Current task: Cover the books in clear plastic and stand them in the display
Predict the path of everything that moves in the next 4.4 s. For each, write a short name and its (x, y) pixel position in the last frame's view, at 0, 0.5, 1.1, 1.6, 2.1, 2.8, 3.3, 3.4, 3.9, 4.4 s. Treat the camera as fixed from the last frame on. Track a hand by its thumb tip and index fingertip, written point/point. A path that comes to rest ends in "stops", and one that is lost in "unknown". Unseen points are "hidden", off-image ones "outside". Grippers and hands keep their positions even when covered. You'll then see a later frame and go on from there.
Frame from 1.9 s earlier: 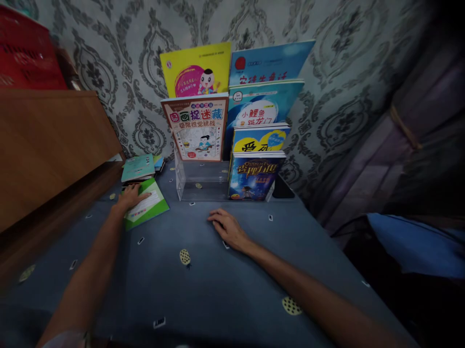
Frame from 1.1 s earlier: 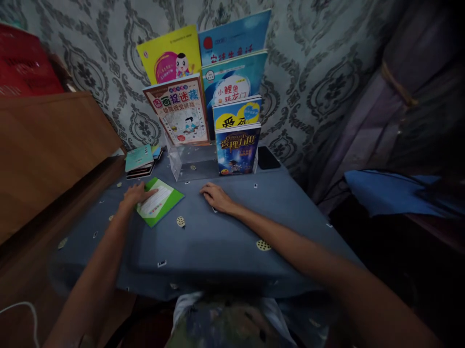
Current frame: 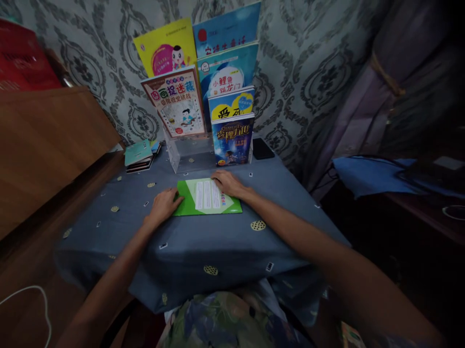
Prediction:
left hand: (181, 197)/(178, 197) (178, 187)/(182, 183) (174, 186)/(183, 181) (173, 188)/(183, 182) (178, 185)/(183, 184) (182, 186)/(182, 182) (216, 185)/(220, 181) (223, 186)/(229, 181) (234, 214)/(243, 207) (234, 213)/(239, 205)
right hand: (215, 180)/(209, 182) (216, 181)/(211, 183) (181, 225)/(170, 224) (182, 201)/(173, 198) (185, 193)/(178, 188) (219, 181)/(212, 177) (225, 172)/(217, 169) (225, 172)/(217, 169) (224, 175)/(217, 173) (223, 183)/(215, 179)

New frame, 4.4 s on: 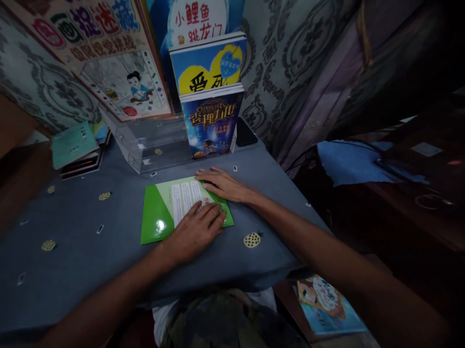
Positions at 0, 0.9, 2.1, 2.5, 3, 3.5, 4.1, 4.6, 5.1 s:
green picture puzzle book: (185, 207) (187, 186) (183, 210) stops
left hand: (221, 229)/(225, 215) (165, 176)/(170, 190) (158, 184)/(159, 181) (161, 184)/(167, 179) (186, 180)/(196, 175) (195, 175)/(206, 170) (194, 176)/(206, 169) (194, 182)/(206, 175) (204, 209)/(216, 206)
right hand: (202, 185)/(191, 179) (227, 146)/(211, 182) (207, 180)/(209, 188) (206, 181)/(201, 182) (206, 182)/(202, 184) (207, 181)/(203, 183) (207, 183)/(199, 177) stops

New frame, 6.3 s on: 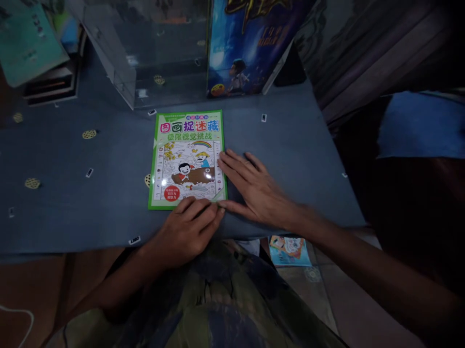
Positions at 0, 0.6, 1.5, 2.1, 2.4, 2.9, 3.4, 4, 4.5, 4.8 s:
green picture puzzle book: (188, 159) (188, 159) (188, 159) (187, 162) (176, 161) (170, 160) (174, 155) stops
left hand: (215, 223)/(224, 212) (146, 223)/(165, 209) (151, 193)/(169, 183) (158, 129)/(171, 123) (171, 118)/(182, 116) (205, 132)/(209, 129) (221, 145)/(217, 143) stops
right hand: (219, 203)/(214, 162) (218, 208)/(213, 162) (219, 206)/(214, 161) (217, 208)/(211, 168) (188, 229)/(181, 192) (232, 139)/(220, 142) (250, 120)/(235, 104) (251, 122)/(239, 99) (253, 120)/(239, 100) (256, 117)/(241, 99)

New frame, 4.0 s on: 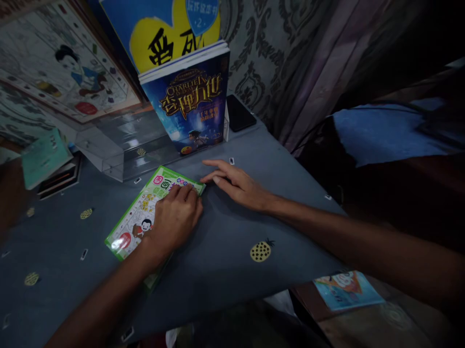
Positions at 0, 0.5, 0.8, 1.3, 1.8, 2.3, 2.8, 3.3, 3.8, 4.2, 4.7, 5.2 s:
left hand: (197, 197)/(196, 197) (196, 196)/(196, 197) (196, 197)/(195, 197) (199, 199)/(196, 197) (194, 204)/(196, 192) (179, 187)/(179, 179) (177, 200)/(184, 190) (174, 261)/(186, 246) (179, 271)/(184, 255) (177, 273)/(184, 263) stops
right hand: (213, 178)/(198, 163) (213, 177)/(198, 164) (214, 175)/(199, 163) (210, 186)/(196, 181) (208, 203)/(195, 197) (188, 185)/(179, 172) (186, 184)/(176, 177) (185, 186)/(175, 175) (185, 207)/(176, 198) (191, 255)/(165, 247) (191, 267)/(158, 257) (192, 268)/(159, 257)

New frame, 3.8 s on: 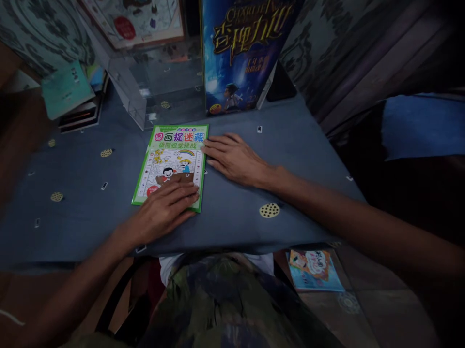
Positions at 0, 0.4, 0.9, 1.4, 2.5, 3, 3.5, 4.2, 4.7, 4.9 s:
left hand: (195, 210)/(201, 199) (193, 211)/(202, 203) (191, 210)/(200, 205) (190, 210)/(201, 206) (208, 143)/(212, 131) (180, 147)/(183, 135) (158, 151)/(162, 138) stops
right hand: (207, 161)/(197, 153) (210, 198)/(188, 186) (211, 204)/(184, 189) (211, 206)/(185, 190) (210, 220)/(196, 222) (197, 195)/(186, 180) (178, 151)/(195, 129) (181, 209)/(188, 163) (186, 215)/(185, 165) unknown

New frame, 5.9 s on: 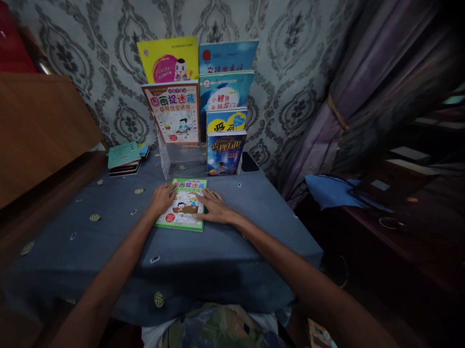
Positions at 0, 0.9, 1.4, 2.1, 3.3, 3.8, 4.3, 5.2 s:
green picture puzzle book: (183, 203) (184, 202) (183, 202) (184, 202) (184, 204) (185, 204) (186, 199) (185, 184)
left hand: (175, 191)/(178, 185) (171, 187)/(172, 181) (173, 189)/(172, 183) (172, 190)/(173, 182) (173, 190)/(173, 184) (175, 188)/(174, 186) (171, 181)/(173, 177) (157, 177)/(159, 174)
right hand: (191, 217)/(194, 194) (191, 191)/(202, 181) (193, 192)/(203, 181) (193, 193)/(202, 182) (181, 218)/(188, 198) (187, 212)/(195, 194) (199, 189)/(197, 188) (200, 186)/(194, 186)

